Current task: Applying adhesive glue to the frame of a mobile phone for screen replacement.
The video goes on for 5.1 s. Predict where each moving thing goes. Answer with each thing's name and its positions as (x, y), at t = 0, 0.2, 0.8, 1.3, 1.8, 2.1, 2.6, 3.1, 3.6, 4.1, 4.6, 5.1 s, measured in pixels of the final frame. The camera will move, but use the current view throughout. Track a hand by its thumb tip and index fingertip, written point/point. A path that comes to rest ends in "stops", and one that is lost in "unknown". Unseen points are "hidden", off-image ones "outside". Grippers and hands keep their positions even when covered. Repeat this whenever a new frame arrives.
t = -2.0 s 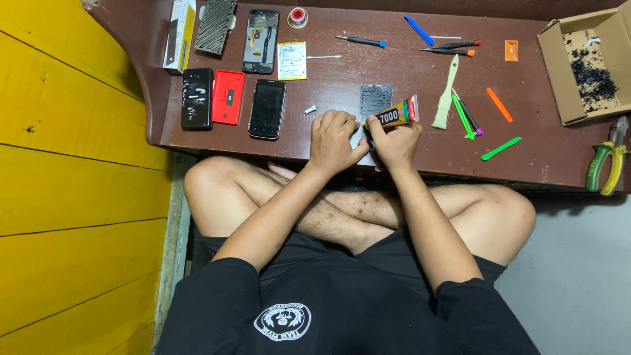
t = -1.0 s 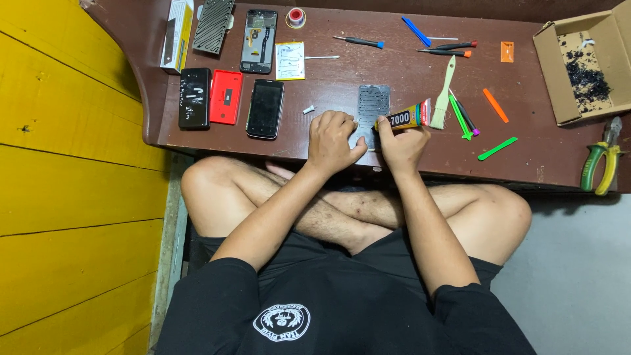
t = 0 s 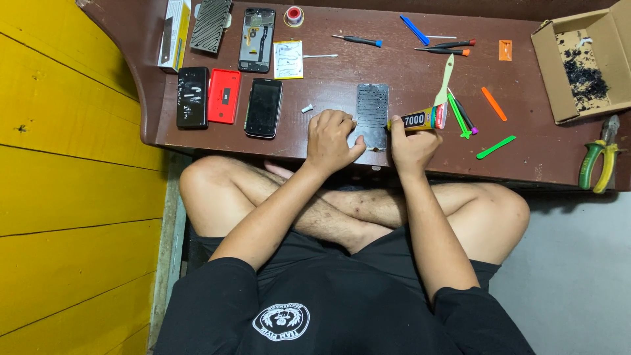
yellow 7000 glue tube: (419, 119) (419, 121) (416, 123) (399, 122) (391, 124) (390, 124) (391, 125) (397, 126) (404, 129) (415, 129) stops
left hand: (361, 138)/(353, 127) (361, 138)/(353, 127) (360, 139)/(353, 127) (361, 138)/(353, 127) (359, 139)/(353, 127) (361, 146)/(352, 129) (361, 149)/(352, 130) stops
right hand: (397, 119)/(404, 123) (397, 120)/(404, 125) (394, 123)/(401, 126) (379, 124)/(387, 126) (370, 125)/(380, 127) (369, 125)/(379, 127) (369, 127)/(380, 129) (376, 128)/(386, 132) (382, 128)/(392, 131) (394, 126)/(402, 131) stops

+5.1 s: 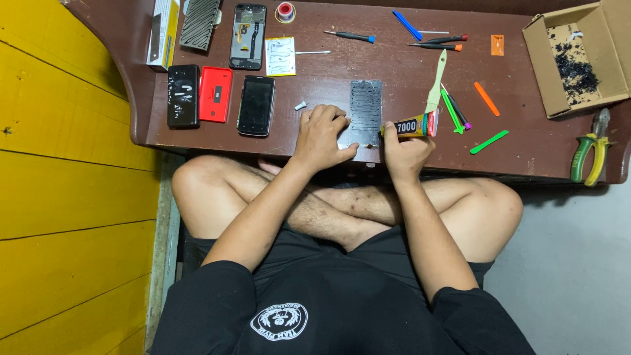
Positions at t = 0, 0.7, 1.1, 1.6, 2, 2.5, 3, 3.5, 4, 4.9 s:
yellow 7000 glue tube: (410, 126) (396, 127) (384, 128) (382, 129) (384, 129) (399, 127) (409, 126) (410, 126) (400, 128) (389, 128)
right hand: (390, 124)/(398, 128) (374, 127)/(385, 131) (363, 127)/(374, 131) (360, 128)/(370, 131) (363, 128)/(372, 131) (377, 128)/(387, 132) (389, 126)/(396, 131) (390, 127)/(395, 133) (379, 130)/(387, 135) (369, 129)/(378, 132)

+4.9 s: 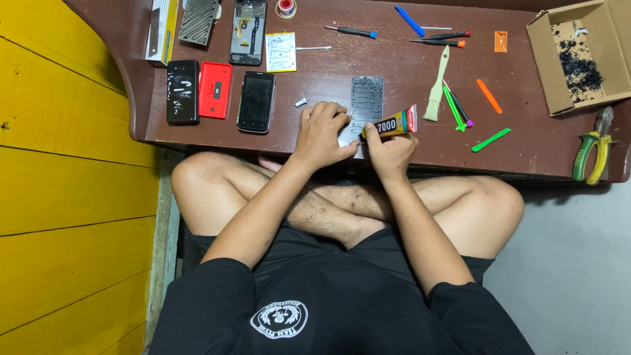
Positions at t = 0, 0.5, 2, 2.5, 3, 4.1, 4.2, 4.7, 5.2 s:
yellow 7000 glue tube: (390, 125) (387, 127) (397, 127) (413, 124) (420, 123) (400, 130) stops
small white glue cap: (301, 102) (301, 102) (301, 102) (301, 102) hidden (350, 115) stops
left hand: (356, 144)/(347, 125) (356, 145)/(348, 124) (354, 146)/(348, 123) (355, 146)/(348, 124) (316, 107)/(313, 88) (346, 119)/(349, 114) stops
right hand: (370, 126)/(379, 129) (366, 128)/(376, 132) (375, 129)/(386, 133) (393, 126)/(398, 132) (398, 112)/(411, 103) (378, 122)/(384, 113) stops

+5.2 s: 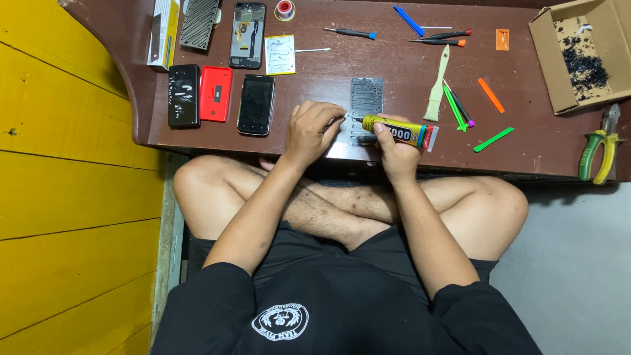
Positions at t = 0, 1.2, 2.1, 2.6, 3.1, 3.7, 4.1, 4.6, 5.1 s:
right hand: (375, 123)/(381, 116) (380, 121)/(383, 126) (382, 122)/(385, 127) (382, 122)/(385, 129) (382, 120)/(382, 135) (384, 121)/(386, 124) stops

